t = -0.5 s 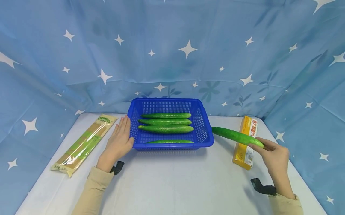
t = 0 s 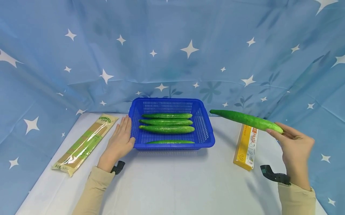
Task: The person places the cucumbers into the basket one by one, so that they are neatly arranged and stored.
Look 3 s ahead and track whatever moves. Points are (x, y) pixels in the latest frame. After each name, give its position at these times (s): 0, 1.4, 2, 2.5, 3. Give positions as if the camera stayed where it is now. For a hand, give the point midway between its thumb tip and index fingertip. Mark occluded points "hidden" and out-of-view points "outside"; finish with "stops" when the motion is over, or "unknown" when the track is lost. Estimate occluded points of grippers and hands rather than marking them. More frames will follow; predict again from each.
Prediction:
green cucumber: (246, 119) (168, 131) (167, 134) stops
right hand: (275, 126) (191, 127) (190, 132) (192, 134) (190, 130)

